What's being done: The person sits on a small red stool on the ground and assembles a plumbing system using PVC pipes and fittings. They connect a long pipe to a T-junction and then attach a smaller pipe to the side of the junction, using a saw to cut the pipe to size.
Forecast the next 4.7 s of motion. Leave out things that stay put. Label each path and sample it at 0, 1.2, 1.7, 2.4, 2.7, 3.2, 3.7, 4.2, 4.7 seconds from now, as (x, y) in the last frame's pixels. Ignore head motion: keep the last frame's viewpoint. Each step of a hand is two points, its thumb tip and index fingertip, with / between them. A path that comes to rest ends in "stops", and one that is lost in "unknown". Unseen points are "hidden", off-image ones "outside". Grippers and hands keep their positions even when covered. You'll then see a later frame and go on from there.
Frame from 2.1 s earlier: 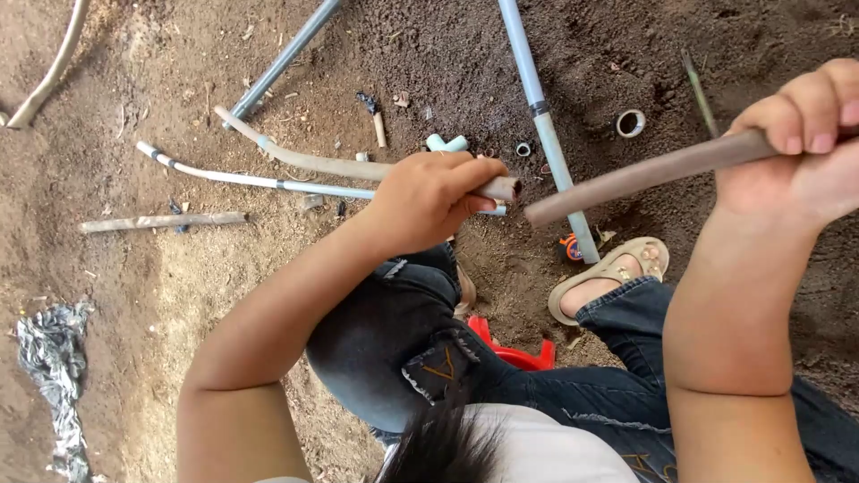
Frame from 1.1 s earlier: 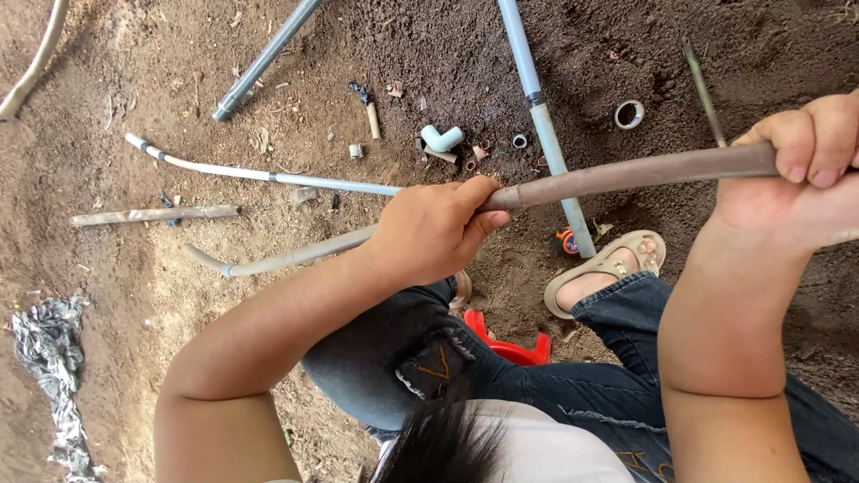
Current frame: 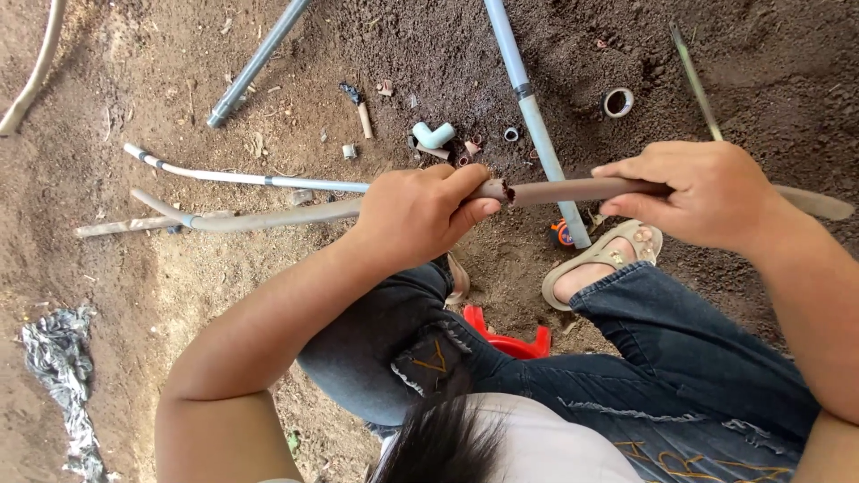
long bent grey pipe with coupling: (311, 215) (285, 214) (260, 209) (321, 175) (325, 175) (272, 188) (459, 134) (603, 162) (735, 186)
short curved brown pipe: (678, 188) (678, 193) (664, 194) (664, 198) (668, 179) (606, 139) (613, 200) stops
left hand: (496, 206)/(477, 185) (489, 209)/(453, 196) (487, 214)/(452, 201) (493, 232)/(478, 199) (491, 225)/(480, 191) (525, 279)/(505, 259) (616, 304)/(620, 300) (438, 101)/(446, 60) (525, 163)/(520, 144)
right hand: (607, 212)/(596, 171) (603, 202)/(610, 165) (589, 209)/(596, 175) (606, 218)/(591, 203) (602, 192)/(603, 179) (570, 169)/(577, 146) (514, 222)/(512, 207) (689, 212)/(684, 200) (582, 167)/(595, 141)

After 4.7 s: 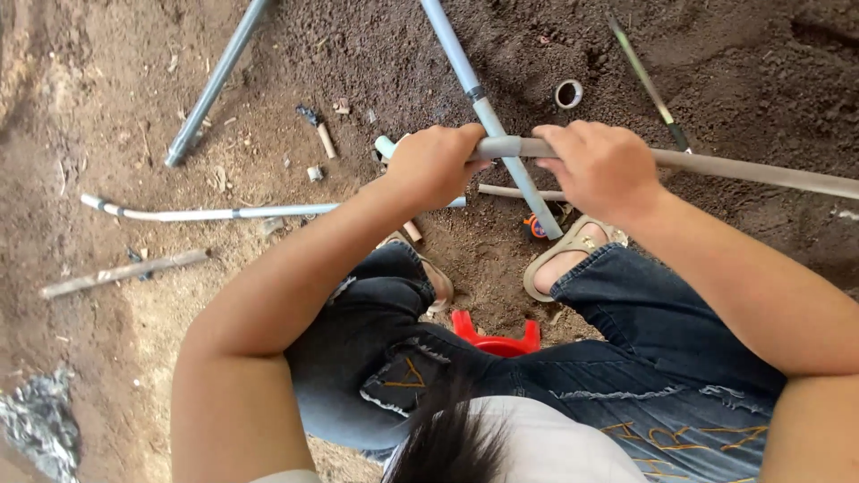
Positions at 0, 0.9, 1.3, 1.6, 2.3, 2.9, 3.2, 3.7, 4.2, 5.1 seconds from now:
long bent grey pipe with coupling: (678, 161) (644, 200) (634, 214) (678, 197) (650, 210) (665, 178) (669, 188) (667, 186) (742, 131) (321, 62)
left hand: (480, 165)/(473, 147) (470, 170)/(476, 169) (470, 170)/(479, 167) (478, 198)/(471, 172) (481, 185)/(487, 179) (485, 164)/(500, 132) (492, 184)/(496, 154) (488, 169)/(498, 161) (498, 217)/(509, 189) (294, 58)/(291, 53)
right hand: (535, 161)/(544, 134) (555, 202)/(551, 213) (541, 205)/(570, 228) (531, 207)/(551, 171) (547, 197)/(585, 228) (556, 156)/(571, 166) (551, 167)/(573, 182) (548, 169)/(570, 184) (505, 199)/(515, 184) (652, 149)/(673, 146)

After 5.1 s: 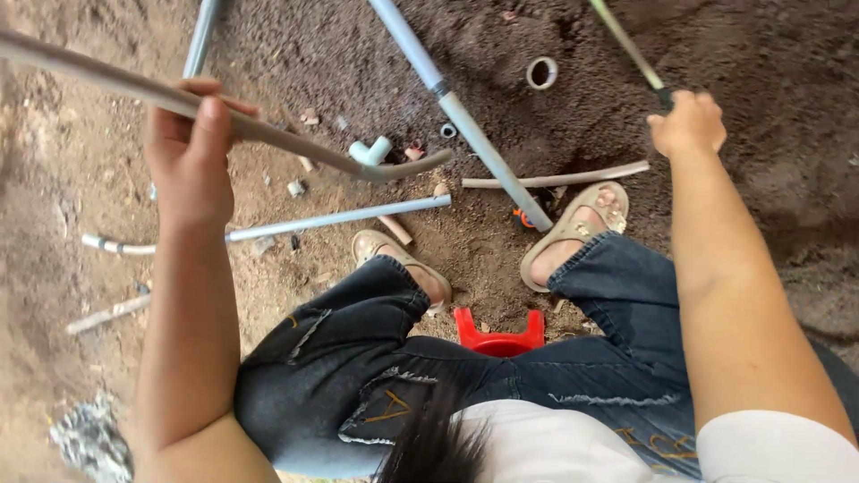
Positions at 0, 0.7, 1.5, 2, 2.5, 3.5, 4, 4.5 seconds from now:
long bent grey pipe with coupling: (228, 121) (164, 145) (281, 208) (292, 203) stops
saw blade with black handle: (631, 48) (636, 52) (585, 12) (465, 76) (472, 97) (420, 70) (493, 80) (448, 98)
light blue PVC elbow fitting: (369, 153) (369, 153) (369, 153) (382, 142) (366, 158) (389, 125) (459, 130) (434, 150)
left hand: (223, 99)/(218, 94) (228, 116)/(208, 158) (325, 230)/(307, 232) (382, 156)/(377, 138) (361, 172)/(374, 146) (361, 90)/(385, 100) (425, 116)/(443, 115) (409, 137)/(431, 135)
right hand: (649, 114)/(673, 107) (658, 118)/(667, 126) (554, 100)/(545, 87) (454, 195)/(453, 191) (464, 234)/(458, 216) (475, 227)/(476, 204) (539, 229)/(541, 216) (511, 230)/(513, 216)

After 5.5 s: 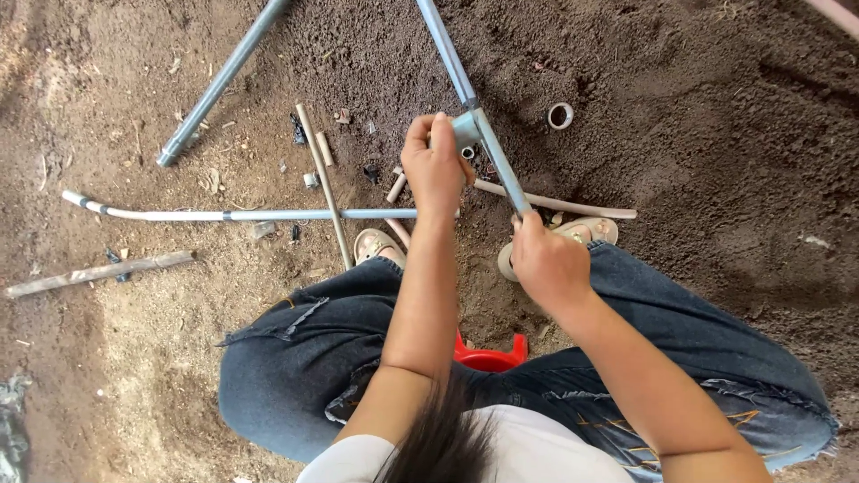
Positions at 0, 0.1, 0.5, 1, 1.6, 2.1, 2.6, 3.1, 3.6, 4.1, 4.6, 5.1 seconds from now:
saw blade with black handle: (476, 110) (476, 89) (461, 153) (475, 105) (469, 75) (466, 95) (486, 91) (476, 100) (480, 114) (481, 89) (498, 93) (497, 100)
light blue PVC elbow fitting: (463, 130) (475, 131) (428, 121) (466, 134) (445, 131) (444, 138) (452, 136) (466, 137) (469, 148) (474, 139) stops
left hand: (441, 117)/(459, 121) (455, 125)/(471, 126) (408, 113)/(423, 113) (443, 126)/(455, 128) (417, 120)/(437, 125) (466, 125)/(455, 115) (472, 134)/(461, 108) (458, 131)/(468, 114) (452, 132)/(472, 124) (454, 131)/(470, 122) (474, 135)/(477, 121) (474, 135)/(472, 123)
right hand: (520, 226)/(523, 228) (514, 204)/(520, 202) (508, 235)/(508, 232) (500, 210)/(510, 214) (517, 194)/(521, 191) (516, 213)/(519, 207) (528, 212)/(525, 210) (526, 215)/(531, 202) (538, 224)/(541, 207) (524, 192)/(525, 182) (546, 215)/(531, 208) (538, 227)/(535, 216)

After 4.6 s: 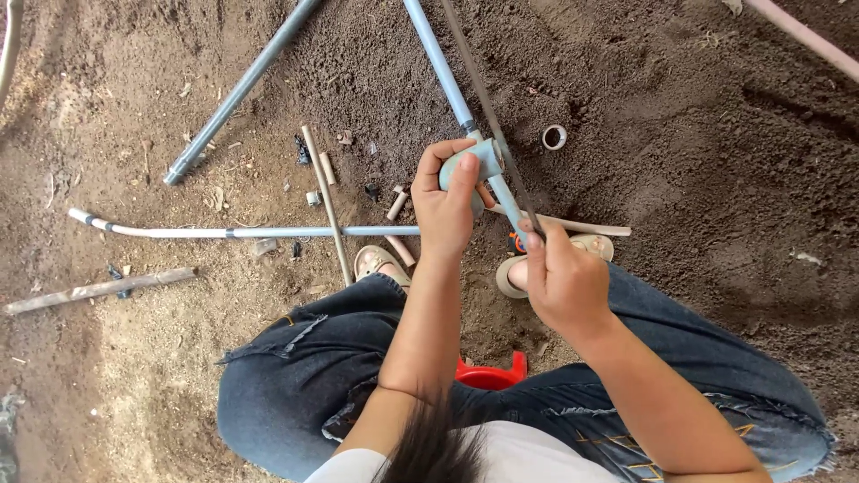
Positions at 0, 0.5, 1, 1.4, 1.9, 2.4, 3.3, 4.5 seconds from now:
saw blade with black handle: (491, 118) (491, 124) (462, 111) (476, 106) (459, 121) (455, 138) (479, 142) (446, 155)
light blue PVC elbow fitting: (472, 164) (472, 164) (447, 156) (461, 161) (441, 156) (428, 151) (435, 156) (411, 148)
left hand: (468, 157)/(472, 144) (469, 156)/(467, 145) (448, 145)/(447, 135) (463, 151)/(458, 143) (441, 146)/(438, 138) (422, 151)/(423, 139) (428, 147)/(428, 139) (405, 142)/(409, 138)
right hand: (538, 232)/(524, 226) (531, 244)/(528, 233) (504, 225)/(506, 216) (510, 211)/(512, 206) (488, 218)/(496, 216) (489, 224)/(486, 219) (512, 270)/(516, 261) (496, 265)/(505, 257)

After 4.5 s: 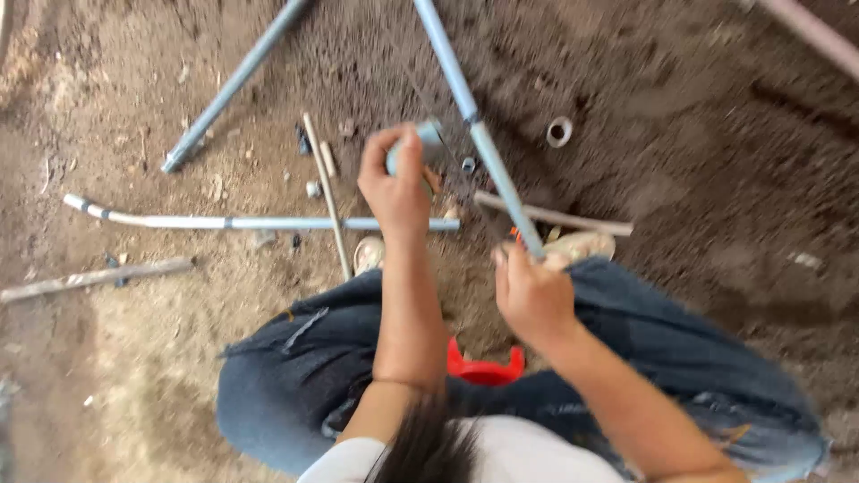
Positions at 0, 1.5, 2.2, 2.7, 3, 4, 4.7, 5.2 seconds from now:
saw blade with black handle: (450, 150) (547, 159) (481, 137) (476, 146) (464, 155) (474, 173) (469, 157) (470, 171)
light blue PVC elbow fitting: (416, 142) (461, 180) (475, 178) (468, 171) (456, 166) stops
left hand: (410, 135)/(414, 131) (480, 171)/(477, 154) (456, 159)/(469, 171) (444, 160)/(460, 171) (430, 155)/(445, 166) stops
right hand: (497, 262)/(506, 254) (547, 272)/(534, 280) (518, 252)/(518, 240) (516, 244)/(511, 234) (503, 241)/(501, 235) (513, 269)/(515, 269) (503, 247)/(502, 245) (492, 259)/(499, 256)

